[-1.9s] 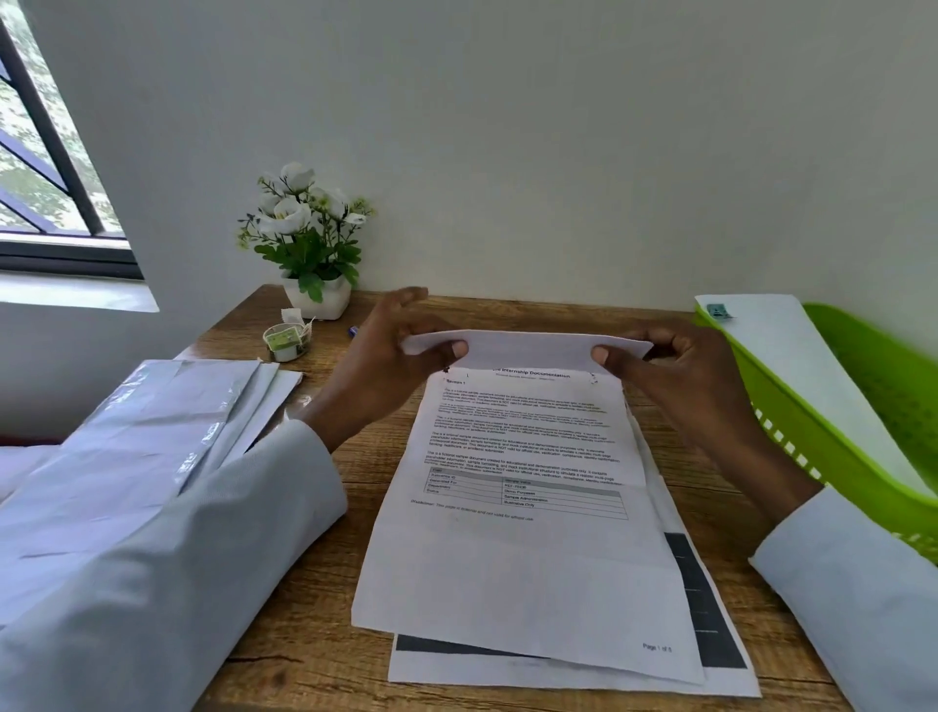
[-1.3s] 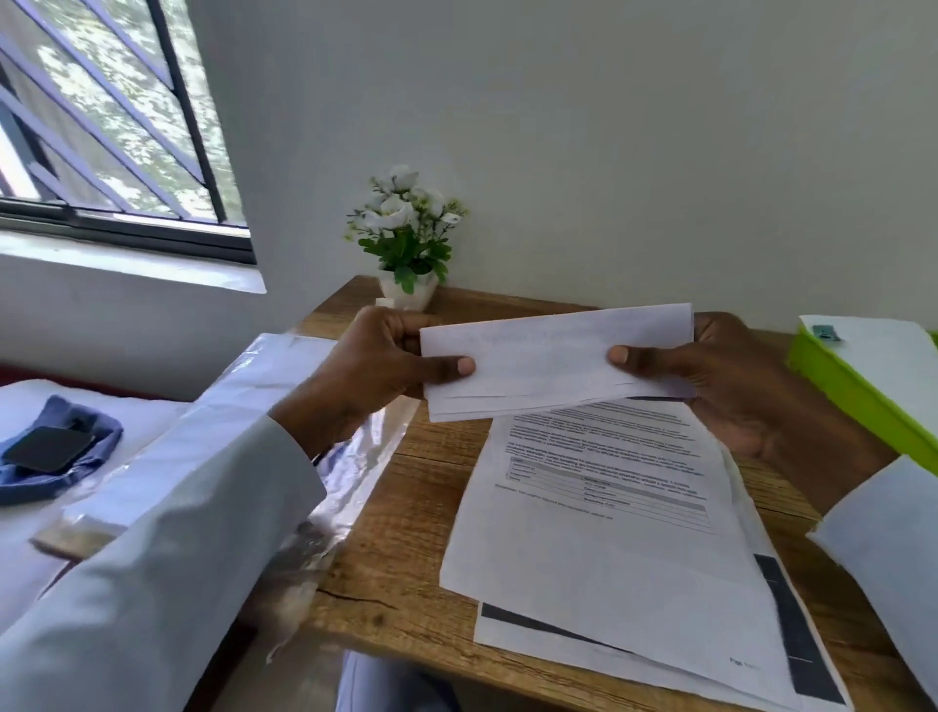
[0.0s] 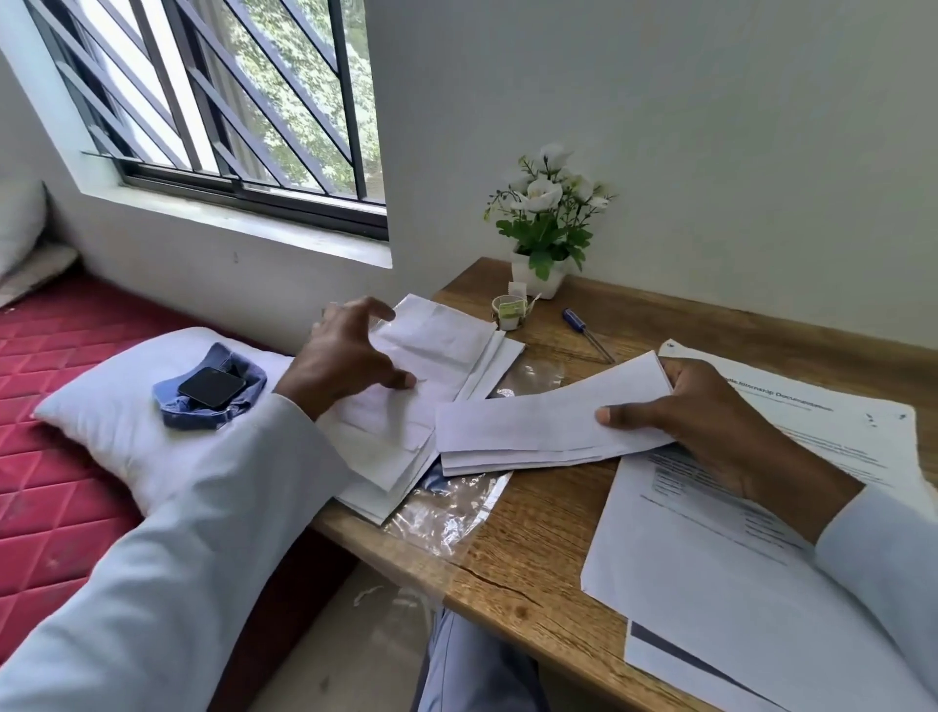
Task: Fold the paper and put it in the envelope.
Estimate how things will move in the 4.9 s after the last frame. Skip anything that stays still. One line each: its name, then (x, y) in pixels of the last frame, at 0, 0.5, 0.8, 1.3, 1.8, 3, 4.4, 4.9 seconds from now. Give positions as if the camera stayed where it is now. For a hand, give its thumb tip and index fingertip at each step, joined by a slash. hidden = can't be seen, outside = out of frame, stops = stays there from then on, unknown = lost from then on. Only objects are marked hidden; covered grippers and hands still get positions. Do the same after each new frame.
folded white paper: (554, 421) (669, 384) (813, 380) (836, 430) (831, 454) outside stops
white envelope with grey panel: (418, 393) (469, 283) (583, 267) (680, 333) (649, 275) (689, 413) (740, 433) (755, 440)
left hand: (414, 380)/(393, 317) (457, 266)/(457, 217) (576, 276)/(526, 229) (681, 344)/(669, 333) (618, 291)/(611, 276) (639, 359)/(702, 360) (825, 553)/(802, 358) (845, 560)/(841, 358)
right hand: (592, 410)/(610, 379) (733, 381)/(721, 345) (874, 398)/(863, 367) (894, 448)/(879, 425) (876, 491)/(885, 441) (907, 424)/(874, 385) (842, 430)/(849, 444) (884, 414)/(840, 401)

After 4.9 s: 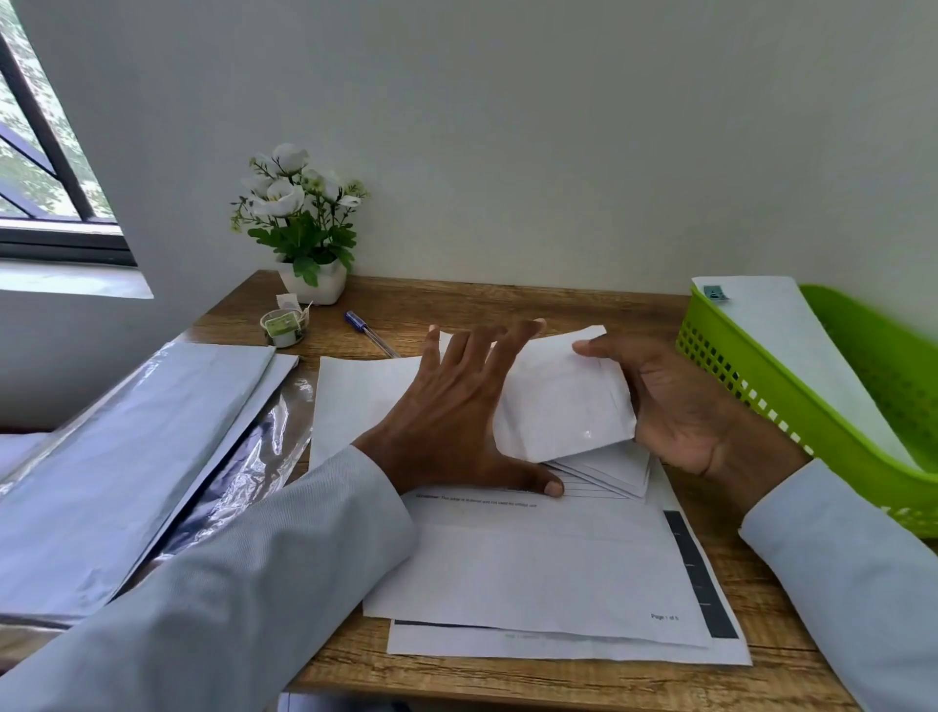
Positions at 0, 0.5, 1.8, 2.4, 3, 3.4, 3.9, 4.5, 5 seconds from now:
folded white paper: (604, 468) (604, 468) (600, 413) (607, 383) (606, 412) (609, 397) hidden hidden hidden
white envelope with grey panel: (501, 399) (496, 377) (411, 351) (377, 319) (433, 356) (462, 361) (485, 350) (501, 309) (535, 461)
left hand: (562, 482)/(539, 316) (519, 448)/(519, 306) (410, 412)/(433, 303) (381, 384)/(394, 268) (432, 415)/(464, 308) (465, 417)/(494, 316) (489, 411)/(510, 302) (559, 372)/(497, 231) (528, 306)/(529, 289)
right hand: (573, 355)/(552, 350) (599, 338)/(565, 328) (582, 384)/(572, 361) (610, 361)/(590, 332) (549, 366)/(544, 315) (571, 366)/(565, 347) (576, 357)/(558, 326) (591, 308)/(575, 305) (616, 279)/(602, 258)

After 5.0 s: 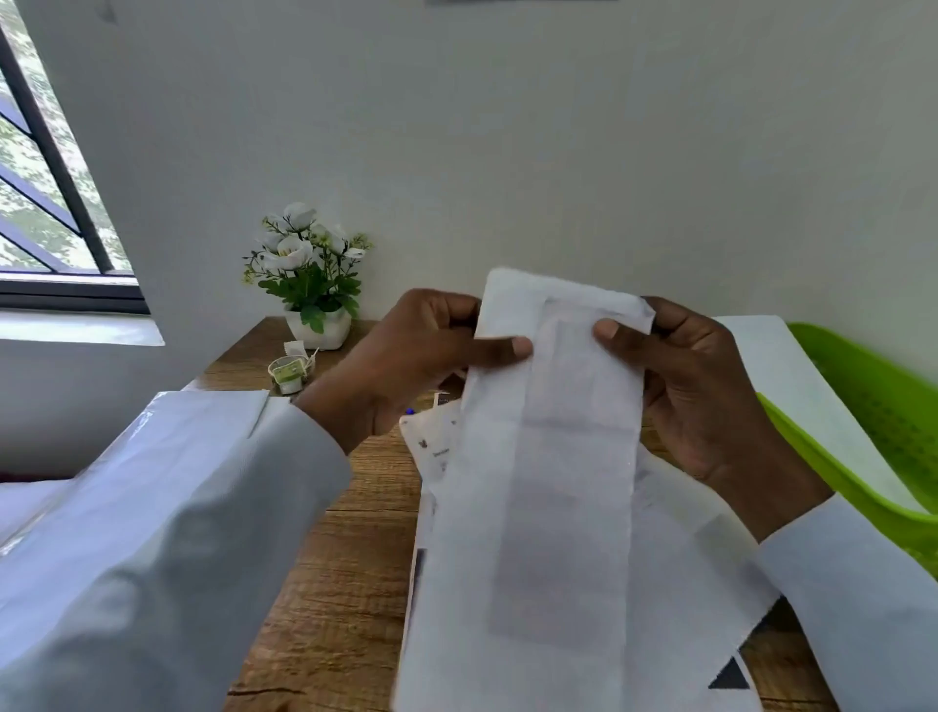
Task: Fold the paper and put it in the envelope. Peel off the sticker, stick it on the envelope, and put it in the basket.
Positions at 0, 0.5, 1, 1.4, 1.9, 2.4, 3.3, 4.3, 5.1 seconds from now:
white envelope with grey panel: (535, 506) (542, 525) (516, 546) (527, 552) (498, 550) (470, 507) (468, 488) (459, 511) (459, 511)
left hand: (523, 356)/(524, 338) (502, 363)/(503, 328) (492, 367)/(496, 360) (519, 363)/(513, 361) (493, 370)/(478, 369) (489, 315)/(480, 319) (441, 447)/(445, 434) (278, 364)/(281, 361) (270, 377)/(284, 366)
right hand: (605, 329)/(592, 308) (580, 360)/(585, 318) (562, 375)/(562, 359) (534, 369)/(538, 368) (566, 380)/(584, 392) (585, 358)/(586, 360) (589, 500)/(598, 512) (384, 371)/(389, 370) (301, 366)/(287, 367)

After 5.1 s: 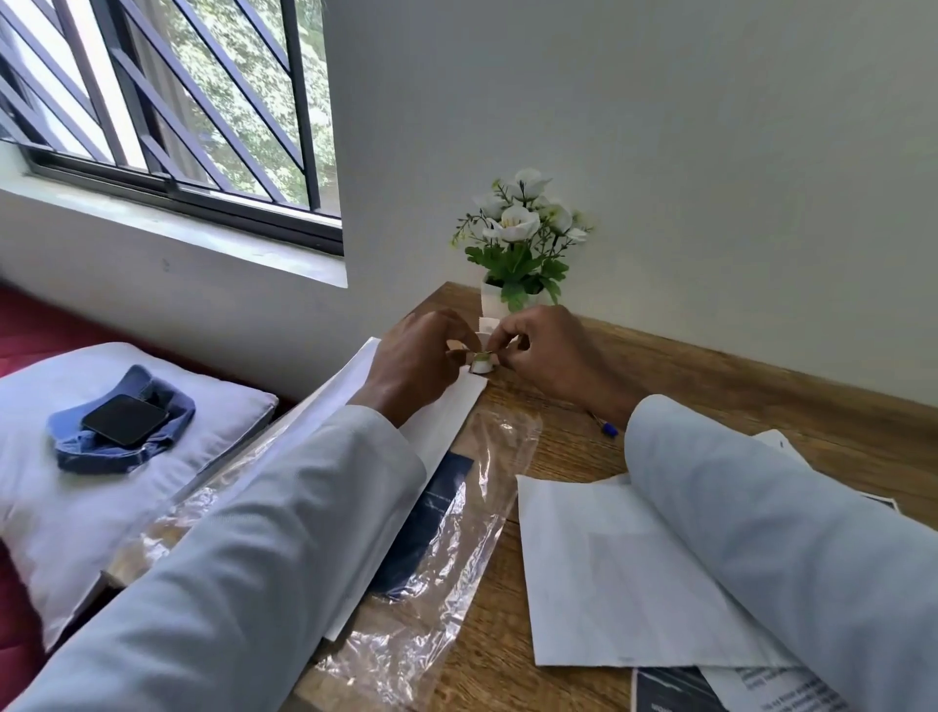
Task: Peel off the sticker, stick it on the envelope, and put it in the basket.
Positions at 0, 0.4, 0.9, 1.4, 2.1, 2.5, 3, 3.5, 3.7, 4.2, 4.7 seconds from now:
white envelope with grey panel: (645, 575) (645, 575) (645, 575) (645, 575) (645, 575) (688, 570) (695, 576) (707, 584) (712, 586) (761, 534) outside
small green sticker: (482, 357) (489, 363) (493, 365) (509, 337) (826, 432) (819, 498) (817, 510) (822, 500) (825, 500) (847, 375) (853, 296)
left hand: (466, 353)/(482, 344) (464, 350)/(489, 346) (458, 355)/(491, 343) (459, 355)/(487, 336) (728, 451)/(709, 430) (789, 543)/(754, 492) (786, 492)/(780, 483) (821, 499)/(799, 484) (828, 496)/(806, 485) (842, 382)/(822, 387) (879, 362)/(860, 377)
right hand: (501, 350)/(487, 348) (504, 367)/(493, 365) (505, 375)/(496, 373) (527, 341)/(522, 331) (848, 452)/(826, 422) (847, 516)/(836, 490) (847, 525)/(864, 498) (846, 512)/(872, 482) (835, 500)/(871, 469) (927, 465)/(885, 437) outside

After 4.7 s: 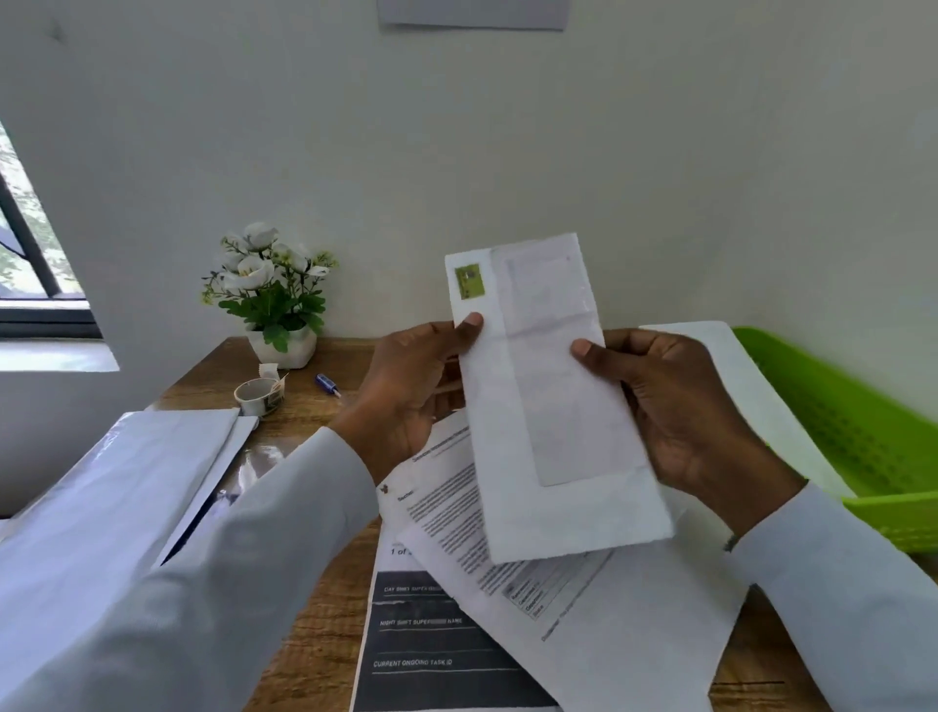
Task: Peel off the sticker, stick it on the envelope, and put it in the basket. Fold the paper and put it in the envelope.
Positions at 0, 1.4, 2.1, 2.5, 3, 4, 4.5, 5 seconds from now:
white envelope with grey panel: (550, 399) (776, 414) (715, 401) stops
small green sticker: (469, 280) hidden (668, 353) stops
printed white paper with text and table: (572, 584) (572, 584) (558, 545) (536, 529) (505, 454) (496, 443) (469, 411) (471, 400)
left hand: (484, 321)/(490, 333) (730, 357)/(714, 365) (441, 488)/(420, 434) (424, 434)/(419, 420) (397, 397)/(405, 382) (370, 389)/(397, 388) (403, 417)/(407, 383) (405, 392)/(410, 385)
right hand: (580, 346)/(581, 347) (792, 410)/(799, 382) (539, 488)/(582, 466) (543, 475)/(554, 441) (549, 385)/(547, 381) (546, 390)/(544, 382) (566, 348)/(555, 324) (526, 394)/(532, 380)

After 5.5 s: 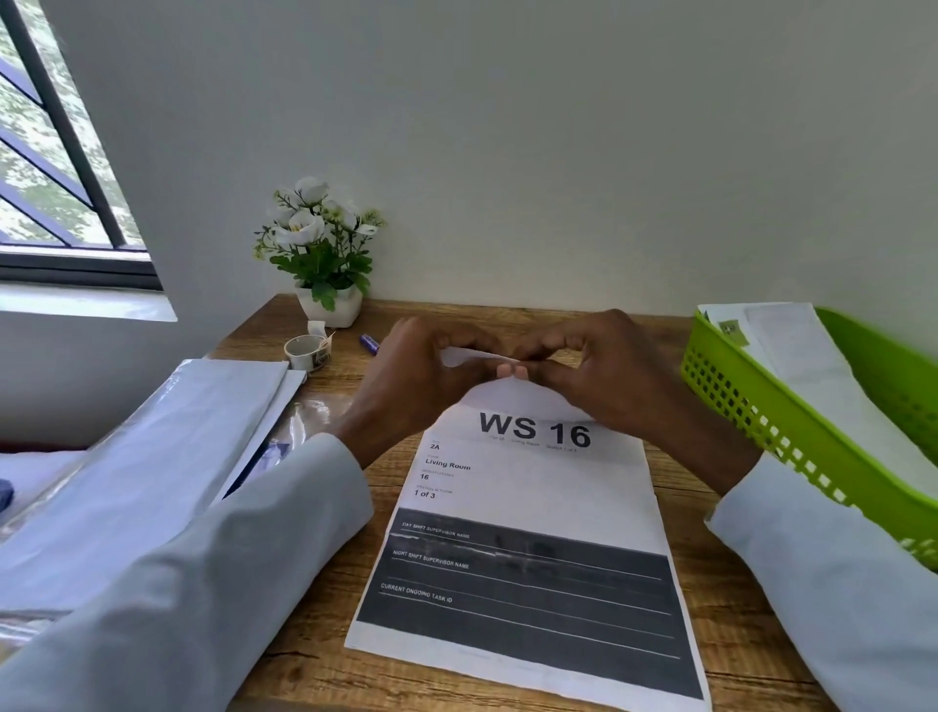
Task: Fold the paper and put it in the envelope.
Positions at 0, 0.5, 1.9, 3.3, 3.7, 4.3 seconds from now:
printed white paper with text and table: (491, 361) (509, 396) (524, 447) stops
plain white envelope: (267, 420) hidden (192, 482) (343, 346) (496, 382) (483, 416)
left hand: (508, 358)/(504, 352) (432, 354)/(435, 341) (195, 426)/(142, 407) (397, 407)/(340, 270) (497, 452)/(511, 314) (509, 476)/(506, 345)
right hand: (513, 363)/(507, 350) (602, 374)/(597, 360) (244, 396)/(255, 374) (428, 320)/(422, 302) (585, 377)/(580, 361) (576, 390)/(589, 374)

